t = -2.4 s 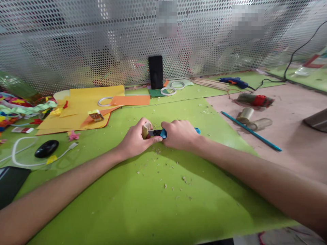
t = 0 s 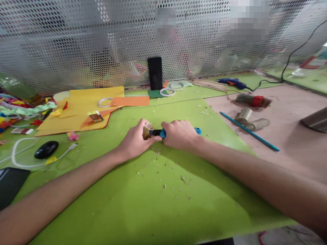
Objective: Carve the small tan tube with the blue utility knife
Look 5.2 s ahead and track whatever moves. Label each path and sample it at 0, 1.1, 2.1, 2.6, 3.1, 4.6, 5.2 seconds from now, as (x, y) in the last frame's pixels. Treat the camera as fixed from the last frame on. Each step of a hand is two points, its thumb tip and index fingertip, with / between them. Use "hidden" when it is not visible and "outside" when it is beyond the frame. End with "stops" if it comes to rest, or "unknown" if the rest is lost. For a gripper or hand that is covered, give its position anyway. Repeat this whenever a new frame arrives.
left hand: (161, 138)/(150, 130) (158, 135)/(145, 135) (159, 135)/(146, 137) (161, 139)/(150, 133) (157, 137)/(146, 135) stops

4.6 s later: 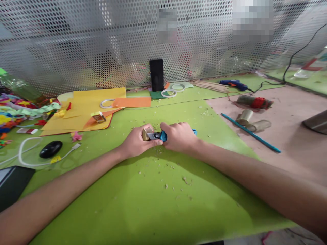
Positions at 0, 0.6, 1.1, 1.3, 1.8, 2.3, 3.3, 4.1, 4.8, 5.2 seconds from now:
left hand: (162, 142)/(150, 138) (162, 140)/(149, 136) (161, 141)/(152, 132) (161, 140)/(151, 130) (161, 142)/(151, 132) (162, 140)/(150, 133) (162, 140)/(151, 130) (163, 141)/(151, 134) (160, 137)/(147, 136) (162, 139)/(151, 129)
right hand: (164, 138)/(165, 133) (165, 138)/(164, 132) (164, 138)/(164, 134) (165, 138)/(165, 133) (165, 139)/(166, 136) (166, 137)/(167, 132) (165, 138)/(167, 134) (164, 137)/(167, 133) (167, 130)/(169, 128) (168, 135)/(167, 131)

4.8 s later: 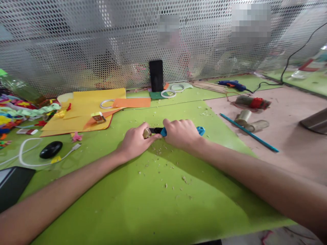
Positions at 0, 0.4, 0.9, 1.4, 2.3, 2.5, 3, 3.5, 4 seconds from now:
left hand: (160, 137)/(147, 137) (161, 139)/(151, 129) (161, 140)/(151, 130) (160, 140)/(150, 132) (160, 138)/(148, 135) (161, 139)/(150, 131) (161, 140)/(152, 133) (160, 140)/(150, 136) (161, 139)/(149, 135)
right hand: (167, 130)/(168, 128) (168, 135)/(167, 131) (166, 137)/(168, 133) (165, 136)/(168, 132) (166, 134)/(168, 131) (167, 135)/(167, 132) (165, 137)/(168, 133) (165, 136)/(168, 133) (167, 135)/(167, 131)

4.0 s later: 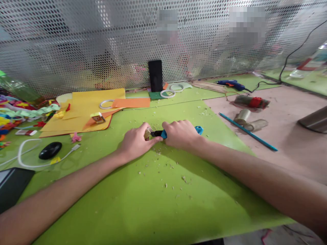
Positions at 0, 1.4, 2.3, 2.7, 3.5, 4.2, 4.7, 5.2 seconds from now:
left hand: (160, 139)/(149, 135) (161, 138)/(150, 132) stops

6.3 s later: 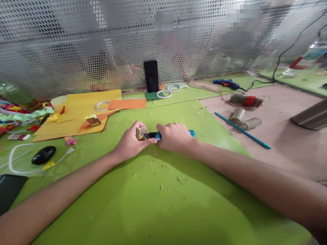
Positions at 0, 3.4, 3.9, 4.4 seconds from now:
blue utility knife: (164, 136) (165, 137) (161, 130) (166, 127)
left hand: (155, 141)/(144, 133) (154, 138)/(149, 134) (150, 134)/(145, 127) (147, 138)/(149, 131)

